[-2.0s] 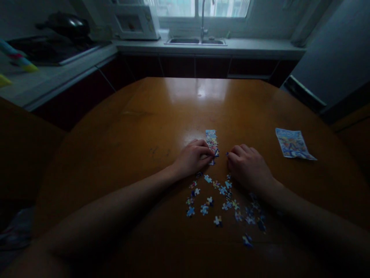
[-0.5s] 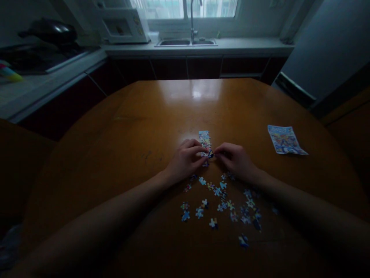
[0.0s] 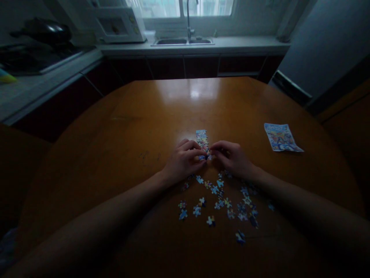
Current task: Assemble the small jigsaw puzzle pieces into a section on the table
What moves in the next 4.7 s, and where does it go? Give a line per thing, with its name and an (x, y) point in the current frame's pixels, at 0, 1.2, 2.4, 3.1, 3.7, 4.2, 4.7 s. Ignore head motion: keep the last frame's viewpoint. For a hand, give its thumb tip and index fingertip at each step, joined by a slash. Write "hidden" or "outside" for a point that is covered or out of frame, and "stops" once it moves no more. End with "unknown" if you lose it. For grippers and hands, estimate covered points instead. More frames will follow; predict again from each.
left hand: (206, 160)/(208, 155) (207, 161)/(208, 156) (197, 154)/(203, 158) stops
right hand: (215, 151)/(211, 149) (212, 160)/(210, 161) (210, 161)/(209, 164) (218, 152)/(211, 156) (216, 156)/(210, 162) (217, 155)/(210, 159) (218, 154)/(209, 158)

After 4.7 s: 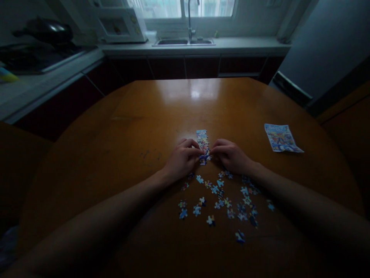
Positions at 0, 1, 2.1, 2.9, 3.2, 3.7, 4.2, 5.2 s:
white, navy and yellow jigsaw piece: (210, 220) (210, 220) (210, 220) (210, 220) (210, 220) (210, 220) (210, 220) (214, 163)
right hand: (218, 154)/(210, 158) (217, 156)/(210, 161) (218, 156)/(210, 161) (219, 155)/(211, 161) (218, 149)/(211, 153) (217, 153)/(210, 156) (211, 199)/(211, 205) (214, 220)/(213, 223)

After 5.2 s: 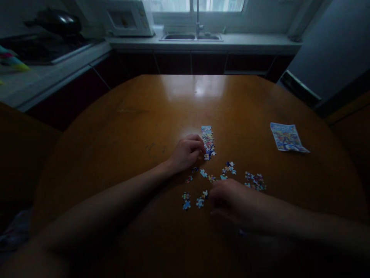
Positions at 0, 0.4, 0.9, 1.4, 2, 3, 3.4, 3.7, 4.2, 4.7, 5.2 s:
white, navy and yellow jigsaw piece: (218, 158) (219, 142) (214, 151) (213, 152) (212, 152) stops
left hand: (198, 150)/(205, 155) (210, 151)/(212, 145) (213, 157)/(213, 150) (211, 155)/(212, 150) (211, 155)/(211, 151) (209, 155)/(200, 164) (209, 155)/(201, 164) (208, 155)/(200, 164) (209, 156)/(205, 162) (210, 154)/(208, 161) (211, 160)/(211, 162)
right hand: (216, 212)/(216, 215) (220, 143)/(221, 142) (217, 152)/(218, 149) (216, 154)/(216, 151) (216, 156)/(216, 156) (216, 159)/(214, 162) (215, 160)/(212, 162) (215, 160)/(213, 162) (220, 151)/(216, 157) stops

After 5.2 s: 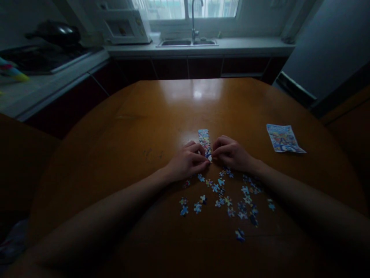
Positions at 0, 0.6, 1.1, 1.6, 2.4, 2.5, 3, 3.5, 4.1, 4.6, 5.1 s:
left hand: (209, 164)/(208, 166) (208, 161)/(209, 163) (201, 149)/(206, 149) stops
right hand: (216, 155)/(213, 160) (215, 159)/(212, 164) (226, 141)/(219, 142) (225, 142)/(218, 143) (223, 143)/(217, 144) (224, 142)/(218, 144) (224, 142)/(217, 144) (224, 143)/(217, 144) (231, 155)/(225, 157) (247, 188)/(245, 190) (249, 192)/(245, 194)

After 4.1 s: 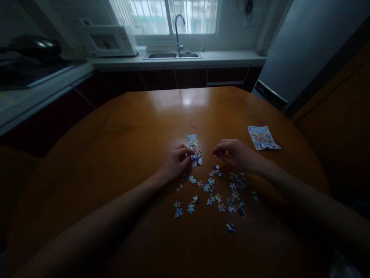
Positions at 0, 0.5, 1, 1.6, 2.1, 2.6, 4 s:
light blue jigsaw piece: (234, 186) (234, 186) (231, 188) (211, 139) (201, 130) (195, 133) (196, 135)
left hand: (189, 155)/(194, 155) (190, 155)/(195, 155) (189, 156)/(195, 156) (188, 149)/(193, 149) (191, 133)/(193, 132) (194, 136)/(194, 132) (190, 138)/(195, 139)
right hand: (217, 156)/(212, 158) (235, 185)/(233, 187) (236, 188)/(233, 190) (212, 139)/(209, 139) (200, 130)/(200, 129) (194, 134)/(196, 133) (198, 136)/(197, 139)

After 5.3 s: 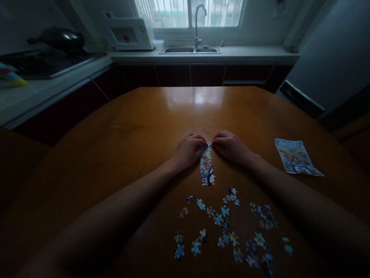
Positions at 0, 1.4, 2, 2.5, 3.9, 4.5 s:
right hand: (213, 145)/(211, 149) (213, 145)/(210, 147) (212, 145)/(209, 146) (213, 145)/(212, 145) (218, 143)/(212, 146) (224, 135)/(218, 134)

